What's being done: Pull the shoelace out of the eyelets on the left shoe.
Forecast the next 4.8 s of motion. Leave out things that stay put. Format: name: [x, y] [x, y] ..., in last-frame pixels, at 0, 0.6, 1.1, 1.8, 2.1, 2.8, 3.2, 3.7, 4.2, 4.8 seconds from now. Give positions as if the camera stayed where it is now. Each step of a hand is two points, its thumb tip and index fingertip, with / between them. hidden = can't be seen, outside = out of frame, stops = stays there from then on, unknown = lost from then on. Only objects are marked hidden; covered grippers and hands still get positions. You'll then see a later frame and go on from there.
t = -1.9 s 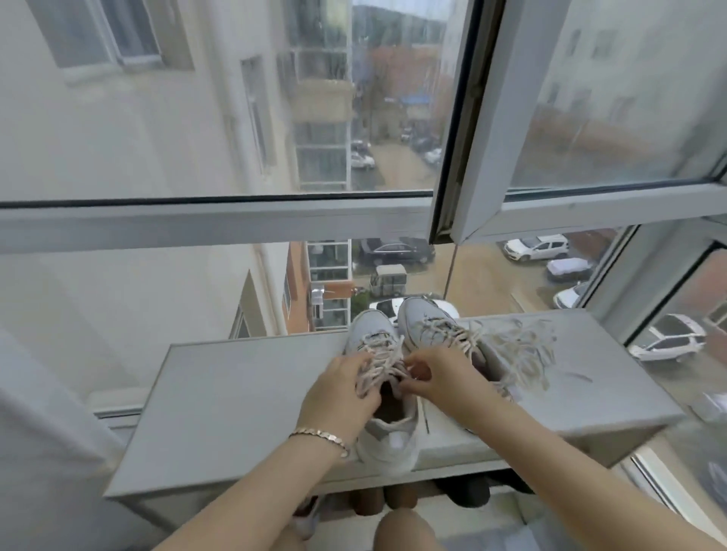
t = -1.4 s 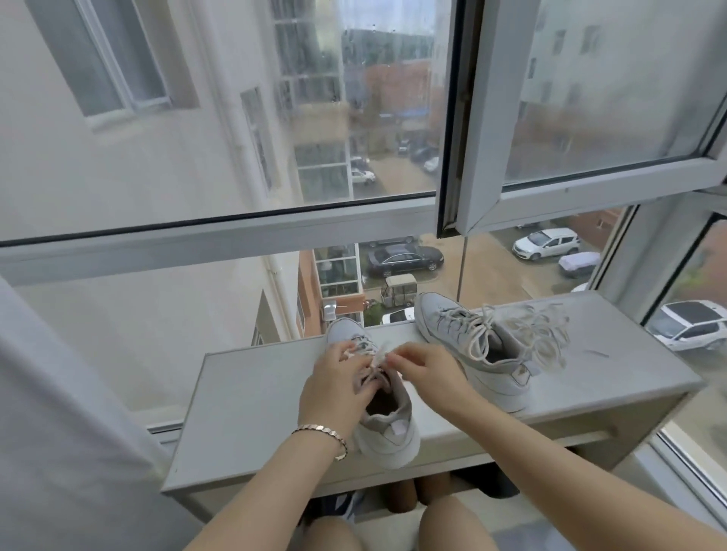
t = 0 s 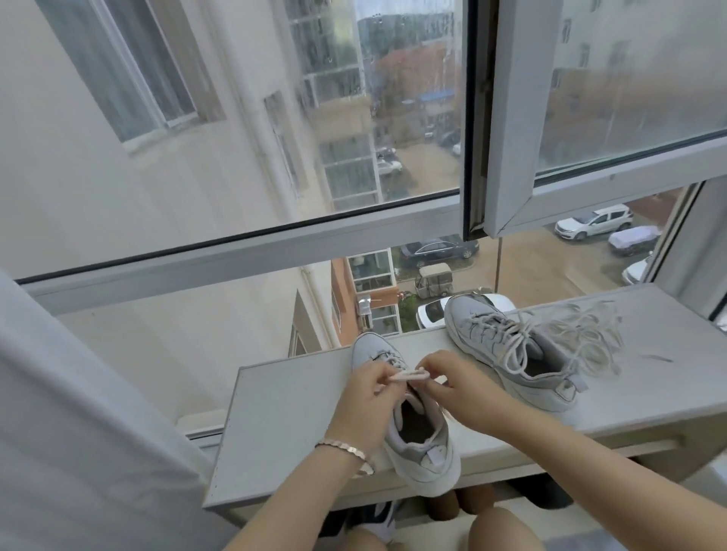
white shoelace: [401, 373] [389, 379] [390, 384] [405, 378] [411, 375] [399, 385] [405, 380] [388, 388] [398, 378] [395, 371]
left hand: [400, 376]/[403, 390] [331, 389]/[328, 398] [400, 408]/[388, 367] [404, 407]/[399, 369] [403, 407]/[401, 369] [403, 407]/[398, 370] [403, 407]/[398, 371] [406, 408]/[395, 368] stops
right hand: [409, 373]/[413, 383] [462, 426]/[484, 440] [396, 379]/[412, 390] [422, 328]/[449, 334] [446, 314]/[485, 319] [424, 388]/[416, 390] [473, 334]/[466, 349] [382, 384]/[388, 383] [386, 341]/[404, 364] [392, 303]/[423, 334]

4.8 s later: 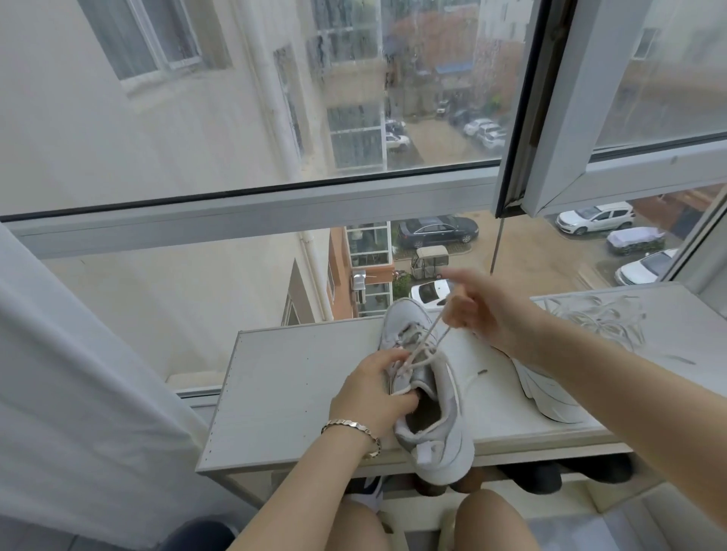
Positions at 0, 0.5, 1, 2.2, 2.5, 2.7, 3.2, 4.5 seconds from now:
white sneaker: [425, 389] [431, 394] [432, 395] [433, 403] [433, 401] [427, 397] [414, 402] [414, 402]
white shoelace: [420, 352] [436, 354] [439, 357] [432, 368] [438, 366] [434, 365] [415, 367] [421, 372]
left hand: [415, 395]/[414, 350] [435, 399]/[436, 353] [430, 397]/[430, 351] [425, 389]/[425, 354] [421, 390]/[416, 354] [420, 386]/[411, 352] [399, 397]/[399, 359] [399, 399]/[399, 363]
right hand: [421, 278]/[455, 315] [462, 284]/[466, 323] [471, 313]/[470, 301] [420, 315]/[429, 319] [429, 321]/[434, 337] [447, 340]/[459, 362] [416, 339]/[417, 348] [409, 335]/[405, 338]

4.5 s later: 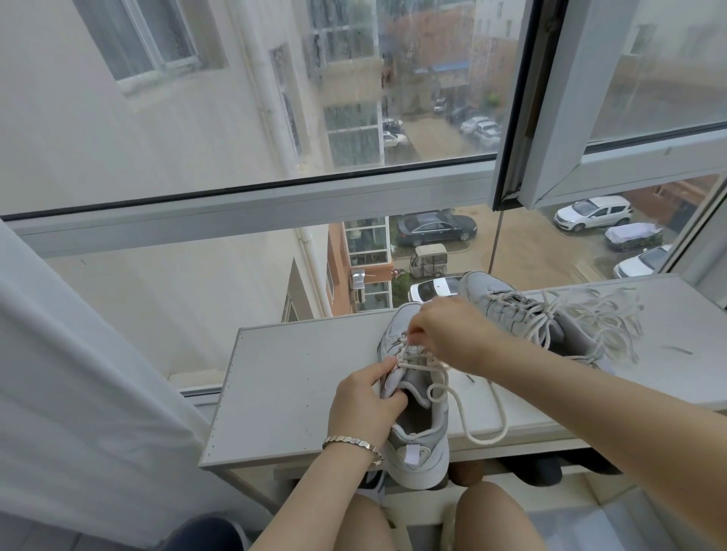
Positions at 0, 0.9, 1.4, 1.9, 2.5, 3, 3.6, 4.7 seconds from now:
white sneaker: [413, 393] [414, 393] [414, 393] [388, 392] [377, 390] [396, 387] [405, 390] [408, 375]
white shoelace: [420, 364] [424, 352] [419, 362] [412, 362] [396, 374] [415, 374] [417, 373] [423, 361]
left hand: [399, 391]/[399, 355] [399, 391]/[399, 353] [399, 391]/[399, 353] [376, 391]/[389, 356] [388, 413]/[355, 414] [374, 405]/[349, 407] [370, 399]/[343, 411] [387, 390]/[367, 410]
right hand: [409, 327]/[404, 331] [473, 275]/[472, 296] [409, 360]/[425, 361] [401, 354]/[411, 361] [391, 378]/[382, 370] [415, 341]/[424, 344] [411, 321]/[454, 353] [448, 332]/[456, 337]

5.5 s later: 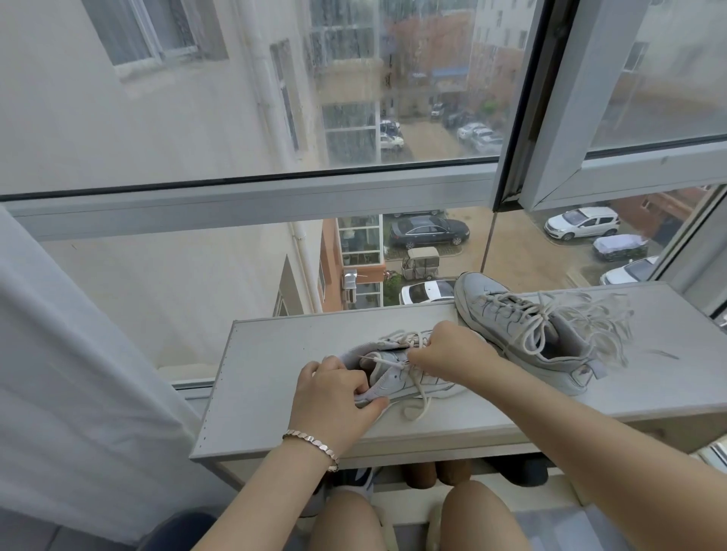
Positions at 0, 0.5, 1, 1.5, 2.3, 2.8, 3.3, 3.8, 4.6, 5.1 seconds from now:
white sneaker: [389, 373] [392, 371] [381, 366] [374, 388] [379, 392] [385, 393] [395, 387] [402, 380] [401, 388] [399, 387]
white shoelace: [409, 360] [414, 352] [398, 349] [401, 366] [404, 369] [411, 369] [416, 355] [424, 351] [423, 355] [426, 363]
left hand: [392, 386]/[370, 393] [391, 382]/[367, 392] [373, 378]/[358, 392] [363, 349]/[369, 345] [376, 344]/[381, 357] [376, 341]/[377, 362] [378, 343]/[378, 370] [385, 342]/[379, 370] [389, 344]/[391, 364] [387, 341]/[392, 348]
right hand: [421, 353]/[440, 357] [431, 303]/[422, 322] [457, 362]/[478, 369] [375, 333]/[376, 338] [399, 340]/[406, 352] [411, 332]/[410, 349] [395, 300]/[417, 321] [457, 267]/[473, 282] [423, 311]/[407, 314] [396, 343]/[390, 341]

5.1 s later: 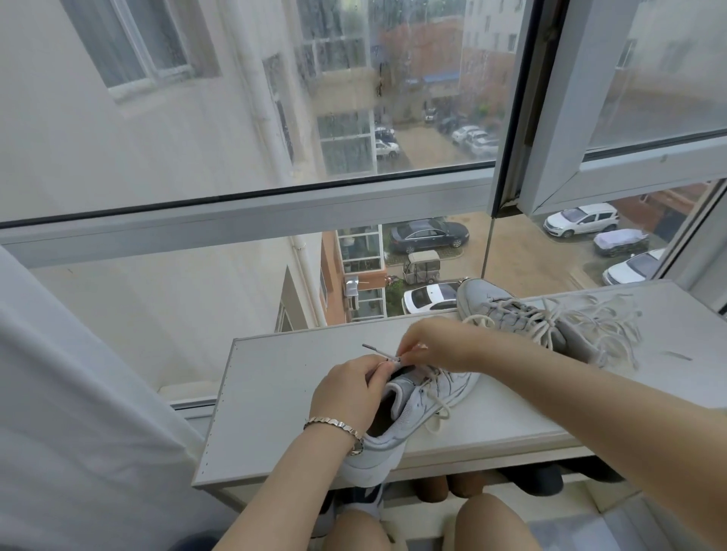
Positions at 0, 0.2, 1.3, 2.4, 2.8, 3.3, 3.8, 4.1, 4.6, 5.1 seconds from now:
white sneaker: [404, 403] [403, 403] [396, 402] [392, 396] [394, 399] [392, 400] [376, 399] [370, 407] stops
white shoelace: [431, 376] [430, 372] [423, 373] [407, 362] [417, 363] [410, 360] [401, 358] [391, 370] [396, 367] [382, 370]
left hand: [389, 356]/[395, 363] [391, 359]/[397, 370] [417, 392]/[405, 378] [396, 391]/[390, 401] [394, 394]/[388, 405] [394, 397]/[386, 407] [365, 402]/[356, 412] stops
right hand: [399, 357]/[393, 354] [411, 338]/[404, 344] [419, 371]/[434, 374] [411, 353]/[420, 385] [422, 337]/[439, 378] [420, 361]/[427, 385] [469, 290]/[477, 304] [399, 354]/[405, 335] [454, 325]/[454, 329] [386, 366]/[388, 363]

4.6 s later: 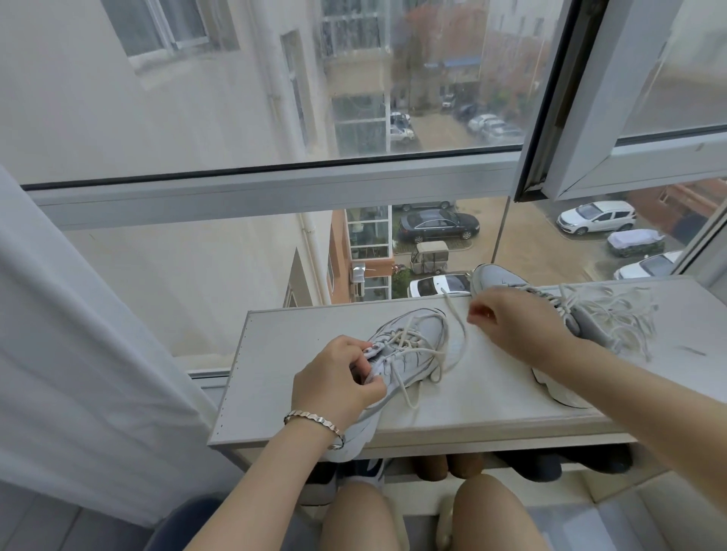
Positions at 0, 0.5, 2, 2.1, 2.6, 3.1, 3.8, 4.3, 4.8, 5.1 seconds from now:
white sneaker: [385, 379] [382, 380] [398, 388] [398, 389] [408, 390] [413, 395] [437, 383] [440, 386] [436, 386] [426, 391]
white shoelace: [409, 345] [396, 347] [400, 342] [403, 342] [414, 339] [399, 336] [408, 336] [430, 329] [402, 343] [410, 334]
left hand: [377, 378]/[367, 384] [379, 378]/[368, 385] [390, 361]/[394, 332] [391, 352]/[399, 327] [392, 342]/[397, 339] [370, 305]/[383, 335] [284, 310]/[298, 335] [414, 334]/[422, 313] [314, 327]/[317, 310] [424, 347]/[421, 336]
right hand: [470, 308]/[469, 311] [400, 343]/[402, 341] [389, 351]/[414, 339] [406, 356]/[418, 342] [429, 357]/[418, 341] [436, 353]/[421, 336] [461, 340]/[448, 324] [456, 337]/[447, 320] [452, 335]/[431, 314] [416, 333]/[426, 348]

